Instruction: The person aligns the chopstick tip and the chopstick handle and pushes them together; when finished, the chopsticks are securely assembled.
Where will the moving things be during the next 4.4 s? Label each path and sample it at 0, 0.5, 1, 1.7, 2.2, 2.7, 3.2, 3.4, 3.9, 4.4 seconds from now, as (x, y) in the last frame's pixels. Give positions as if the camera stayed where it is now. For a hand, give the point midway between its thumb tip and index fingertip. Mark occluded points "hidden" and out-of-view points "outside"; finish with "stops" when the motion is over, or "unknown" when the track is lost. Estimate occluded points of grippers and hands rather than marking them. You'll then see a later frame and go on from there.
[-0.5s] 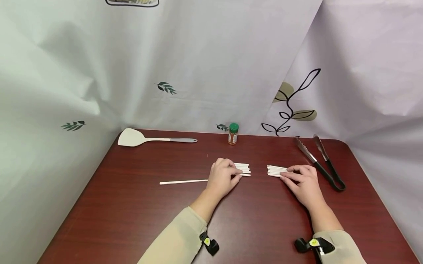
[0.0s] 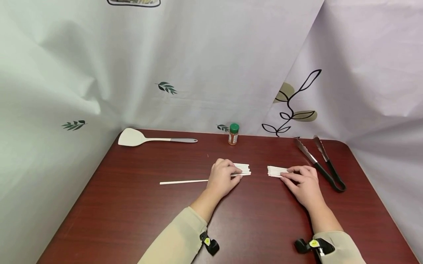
left hand: (239, 176) (241, 176) (239, 176) (223, 176) (202, 177) (174, 176) (165, 181) (167, 184) (166, 185) (171, 186)
right hand: (282, 179) (287, 174) (284, 171) (257, 171) (236, 175) (209, 181) (190, 183) (188, 182) (189, 183) (189, 188)

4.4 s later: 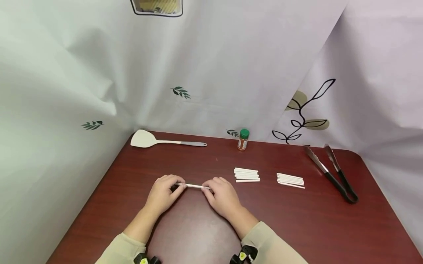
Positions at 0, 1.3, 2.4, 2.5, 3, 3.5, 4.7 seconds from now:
white chopstick half: (183, 185) (214, 187) (225, 188) (229, 188) (241, 190) (257, 190) (253, 184)
white chopstick half: (204, 188) (235, 189) (246, 190) (250, 191) (263, 192) (278, 193) (294, 189)
left hand: (181, 187) (217, 190) (229, 191) (232, 191) (244, 193) (257, 193) (251, 188)
right hand: (199, 191) (234, 192) (246, 192) (249, 193) (263, 195) (276, 196) (287, 193)

